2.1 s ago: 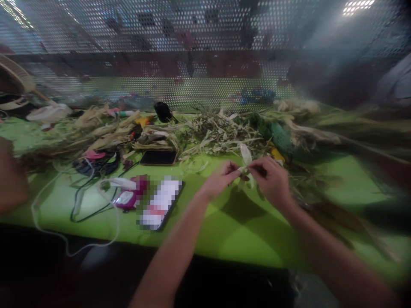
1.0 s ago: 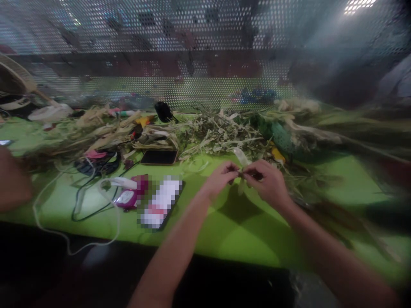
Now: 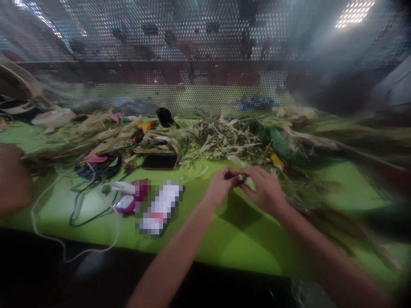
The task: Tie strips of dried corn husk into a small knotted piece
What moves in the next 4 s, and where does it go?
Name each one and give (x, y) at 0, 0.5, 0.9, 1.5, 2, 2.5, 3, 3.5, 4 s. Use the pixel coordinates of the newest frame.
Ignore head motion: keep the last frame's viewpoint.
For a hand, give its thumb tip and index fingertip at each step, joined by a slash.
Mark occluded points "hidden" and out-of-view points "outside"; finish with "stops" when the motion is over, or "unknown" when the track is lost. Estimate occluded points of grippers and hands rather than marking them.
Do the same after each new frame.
right hand: (243, 183)/(238, 174) (245, 183)/(237, 179) (247, 181)/(239, 178) (247, 180)/(243, 172) (251, 177)/(243, 171) (247, 178)/(245, 172) (246, 180)/(242, 175) (246, 180)/(244, 176) (250, 178)/(249, 171)

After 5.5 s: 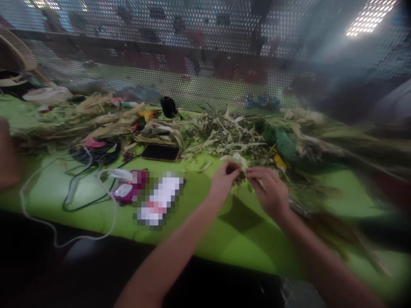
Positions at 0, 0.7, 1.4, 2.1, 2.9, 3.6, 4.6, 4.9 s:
knotted corn husk strips: (243, 170) (240, 167) (247, 168) (254, 171) (261, 179) (250, 172) stops
left hand: (242, 171)/(239, 170) (240, 166)/(235, 164) (244, 170)/(242, 174) (246, 174)/(247, 177) (261, 189)/(260, 194) (248, 176)/(252, 181) (243, 181)/(243, 183) (239, 180)/(242, 182)
right hand: (251, 179)/(247, 178) (242, 186)/(239, 188) (255, 171)/(256, 170) (262, 165)/(265, 171) (259, 170)/(263, 174) (253, 173)/(255, 170) (246, 178)/(252, 180) (248, 176)/(251, 180)

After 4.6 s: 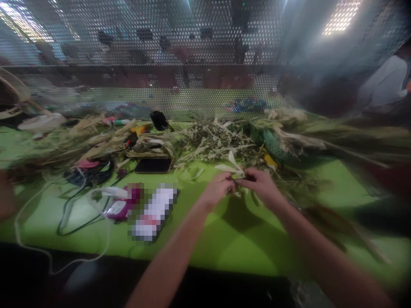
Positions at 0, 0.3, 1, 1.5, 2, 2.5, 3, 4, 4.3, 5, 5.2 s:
left hand: (234, 184)/(234, 186) (230, 184)/(233, 185) (234, 180)/(234, 186) (233, 177)/(234, 180) (239, 181)/(242, 183) (237, 184)/(240, 186) (242, 187)/(246, 189) (231, 181)/(237, 179) (235, 182)/(239, 180) (233, 178)/(234, 179) (232, 178)/(235, 177)
right hand: (236, 181)/(242, 182) (236, 179)/(241, 182) (236, 179)/(239, 181) (239, 177)/(239, 173) (243, 172)/(244, 175) (245, 171)/(247, 172) (245, 172)/(244, 172) (235, 184)/(240, 181) (237, 184)/(243, 183) (240, 178)/(235, 176) (239, 179)/(231, 174)

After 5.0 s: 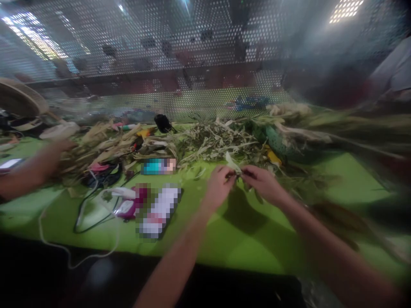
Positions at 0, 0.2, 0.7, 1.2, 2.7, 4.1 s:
right hand: (242, 176)/(237, 174) (241, 177)/(233, 172) (242, 176)/(242, 174) (246, 171)/(245, 167) (240, 175)/(242, 174) (240, 176)/(244, 173)

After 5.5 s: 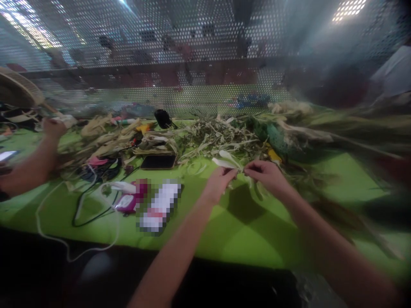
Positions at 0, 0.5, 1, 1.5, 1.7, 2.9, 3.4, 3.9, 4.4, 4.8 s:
knotted corn husk strips: (240, 169) (247, 174) (241, 175) (247, 174) (245, 171) (240, 172) (240, 174) (238, 171) stops
left hand: (239, 169)/(237, 174) (245, 176)/(245, 173) (246, 182)/(246, 184) (248, 189)/(247, 188) (241, 174)/(243, 174) (240, 176)/(240, 168) (238, 179)/(240, 180) (236, 175)/(239, 176) (239, 171)/(238, 174) (240, 173)/(241, 174)
right hand: (244, 170)/(244, 172) (246, 166)/(253, 169) (241, 174)/(242, 172) (245, 169)/(248, 170) (252, 161)/(253, 156) (244, 177)/(243, 177) (247, 179)/(245, 181) (243, 175)/(241, 170) (243, 174)/(245, 174) (243, 174)/(242, 172)

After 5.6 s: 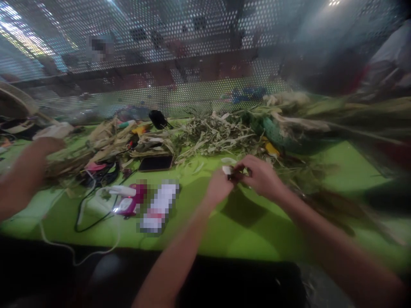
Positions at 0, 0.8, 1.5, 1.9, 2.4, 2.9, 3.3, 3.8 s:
knotted corn husk strips: (234, 171) (235, 166) (231, 165) (231, 165) (232, 166) (224, 164) (230, 167) (234, 168)
left hand: (236, 178)/(237, 178) (237, 165)/(235, 167) (234, 166)/(233, 166) (234, 165)/(232, 164) (233, 163)/(232, 170) (231, 164)/(226, 164) (231, 164)/(226, 164) (235, 166)/(233, 170)
right hand: (239, 173)/(237, 171) (239, 166)/(241, 166) (236, 172)/(233, 171) (236, 168)/(240, 169) (235, 169)/(239, 172) (238, 175)/(227, 173) (243, 172)/(234, 172) (239, 169)/(241, 166)

